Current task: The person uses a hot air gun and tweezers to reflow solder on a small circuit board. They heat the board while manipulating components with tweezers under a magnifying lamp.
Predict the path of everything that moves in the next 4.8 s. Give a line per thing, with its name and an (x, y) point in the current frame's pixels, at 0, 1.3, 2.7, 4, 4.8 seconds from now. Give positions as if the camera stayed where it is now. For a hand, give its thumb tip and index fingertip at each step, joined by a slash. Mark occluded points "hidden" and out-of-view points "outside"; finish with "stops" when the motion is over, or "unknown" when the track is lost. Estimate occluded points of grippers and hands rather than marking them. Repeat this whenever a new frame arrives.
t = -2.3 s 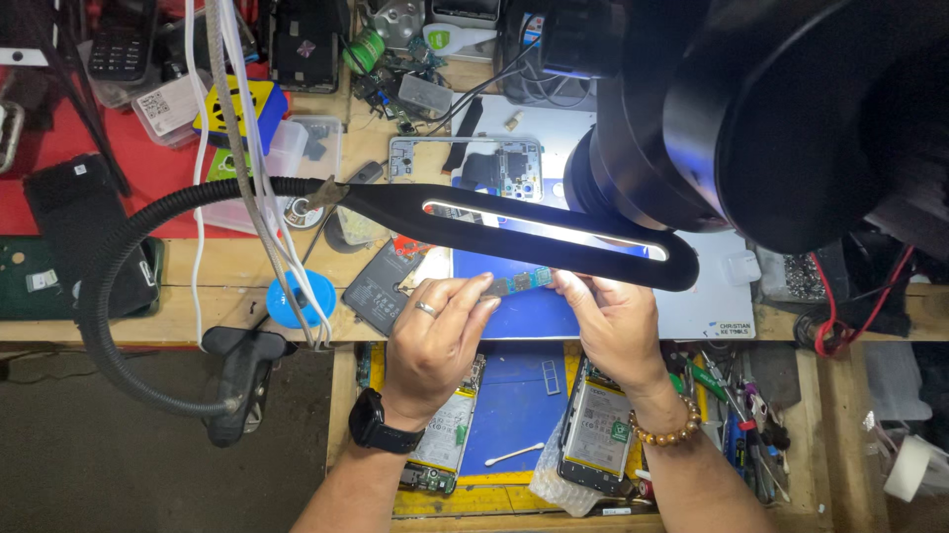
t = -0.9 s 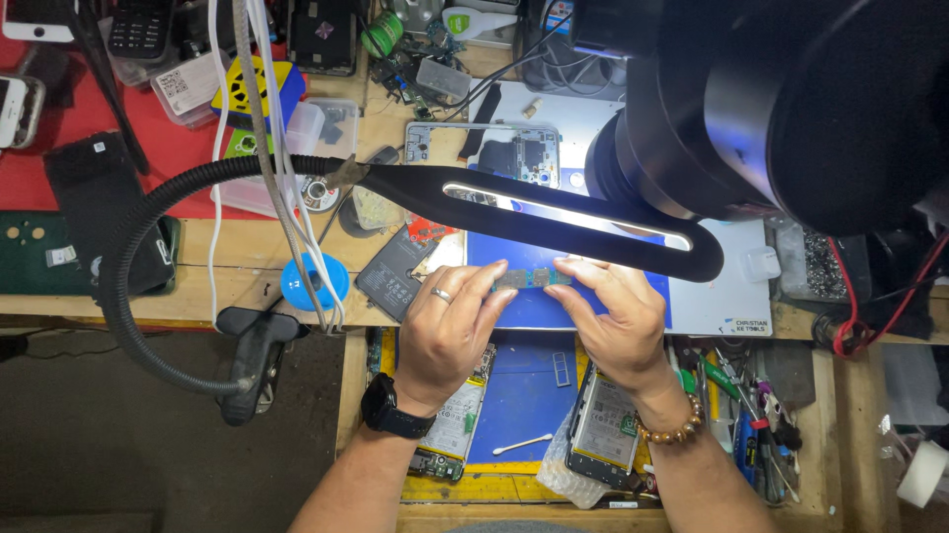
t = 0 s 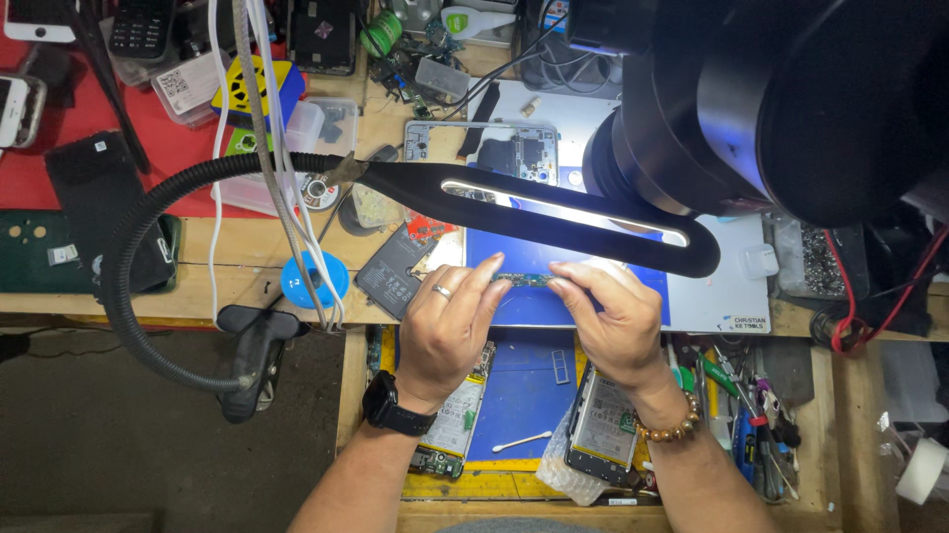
small green circuit board: (525, 278) (557, 335) (521, 301) (514, 303) (517, 309)
black hot air gun: hidden hidden (105, 391) (340, 252) (362, 245)
left hand: (504, 283)/(497, 255) (368, 19)/outside (86, 326)/(144, 189) (379, 340)/(349, 234) (413, 329)/(341, 212)
right hand: (553, 281)/(557, 267) (588, 347)/(587, 332) (552, 311)/(552, 285) (551, 266)/(563, 268) (539, 319)/(544, 291)

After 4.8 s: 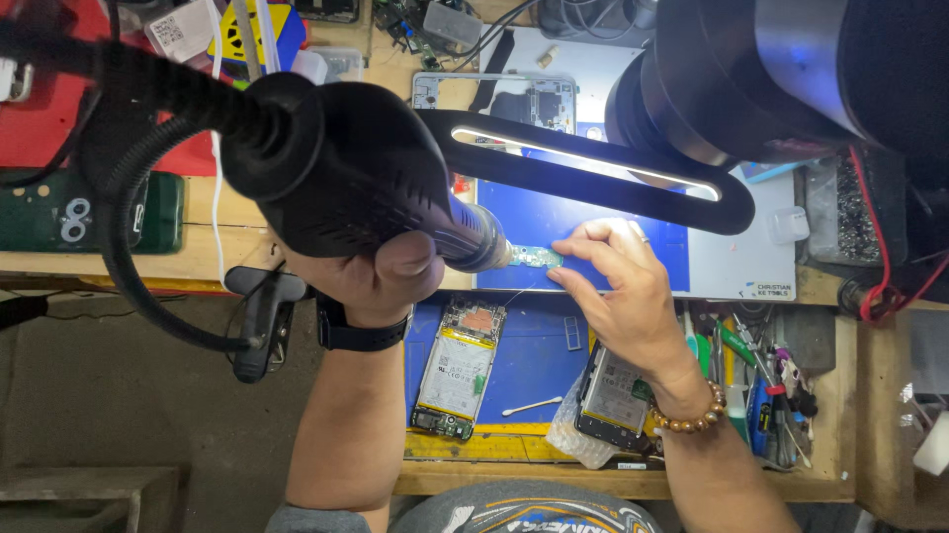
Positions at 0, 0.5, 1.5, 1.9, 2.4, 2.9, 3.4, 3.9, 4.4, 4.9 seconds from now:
black hot air gun: (371, 178) (340, 176) (356, 184) (403, 183) (388, 178) (385, 169) (388, 198) (412, 261) (407, 294) (382, 297)
metal tweezers: hidden hidden hidden hidden hidden hidden (689, 395) (690, 396) (692, 363) (601, 288)
left hand: (423, 263)/(349, 146) (400, 267)/(365, 173) (366, 260)/(365, 188) (441, 252)/(436, 200) (434, 240)/(400, 158) (431, 248)/(413, 165) (418, 274)/(407, 183) (454, 325)/(438, 241) (473, 353)/(440, 275) (452, 344)/(374, 255)
right hand: (554, 274)/(559, 245) (690, 304)/(698, 311) (703, 386)/(719, 369) (701, 401)/(715, 392) (708, 387)/(722, 390) (707, 386)/(718, 375) (691, 402)/(696, 383) (702, 400)/(705, 382) (705, 375)/(705, 354) (610, 306)/(611, 281)

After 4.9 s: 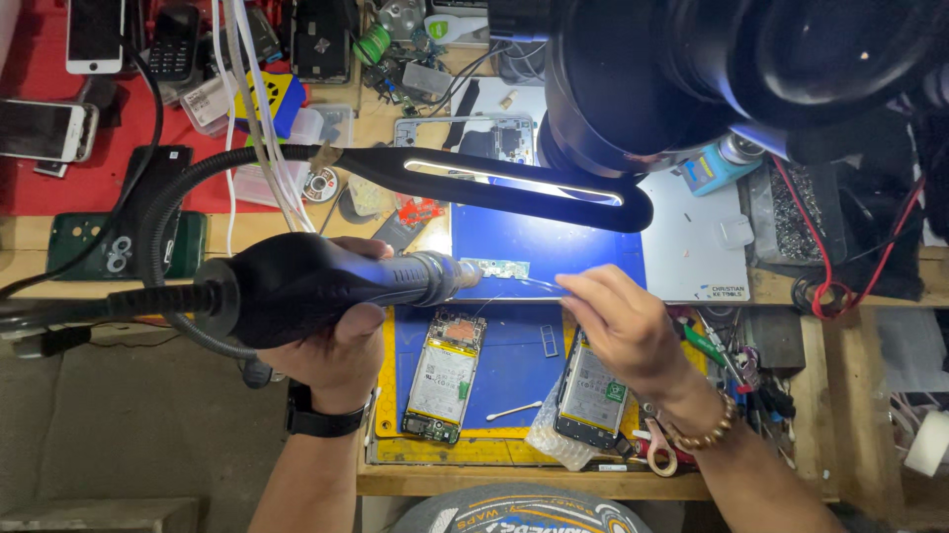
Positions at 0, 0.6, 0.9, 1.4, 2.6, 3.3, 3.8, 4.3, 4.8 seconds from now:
black hot air gun: (326, 286) (334, 275) (330, 275) (334, 276) (340, 275) (362, 267) (352, 266) (350, 263) (359, 263)
metal tweezers: (555, 287) (545, 280) (535, 272) (500, 345) (575, 274) stops
left hand: (380, 323)/(326, 254) (385, 319)/(321, 237) (384, 318)/(337, 240) (386, 316)/(359, 259) (407, 319)/(376, 256) (428, 312)/(397, 256) (415, 310)/(374, 245) (420, 305)/(384, 251) (422, 307)/(379, 240)
right hand: (565, 304)/(563, 280) (531, 286)/(537, 257) (529, 278)/(533, 256) (504, 334)/(502, 322) (579, 278)/(590, 277) (577, 280)/(582, 278) stops

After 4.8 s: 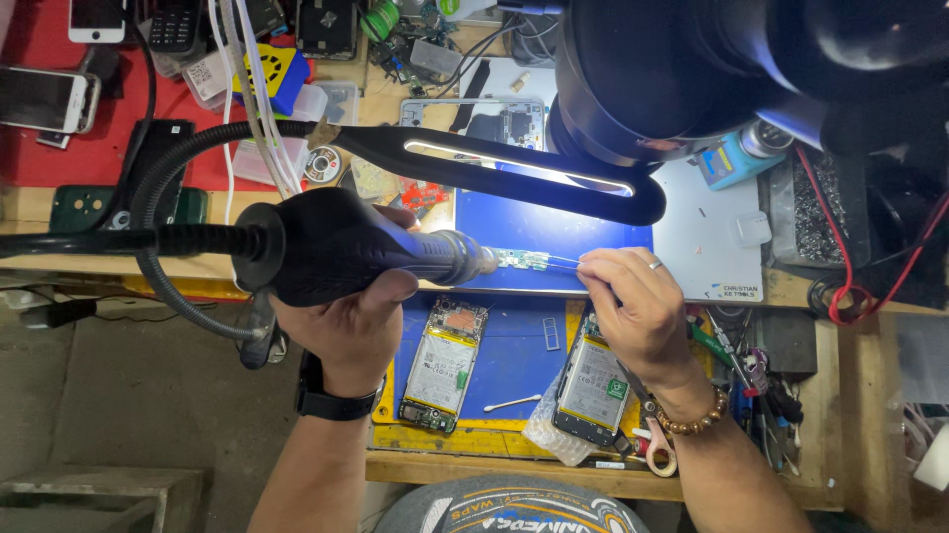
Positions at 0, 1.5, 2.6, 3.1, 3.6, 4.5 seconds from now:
black hot air gun: (356, 249) (378, 244) stops
left hand: (418, 293)/(377, 227) (444, 288)/(412, 234) (438, 286)/(397, 221) (436, 288)/(403, 233) stops

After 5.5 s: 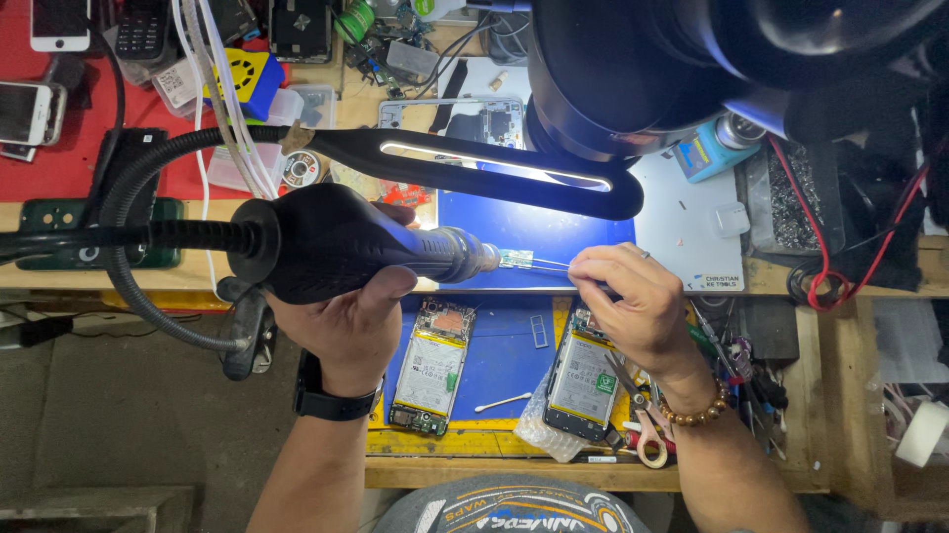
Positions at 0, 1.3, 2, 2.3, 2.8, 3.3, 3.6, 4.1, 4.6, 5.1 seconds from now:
left hand: (415, 291)/(373, 225) (426, 290)/(390, 232) (421, 290)/(378, 227) (424, 291)/(390, 237) (430, 293)/(394, 236) (422, 289)/(385, 232) stops

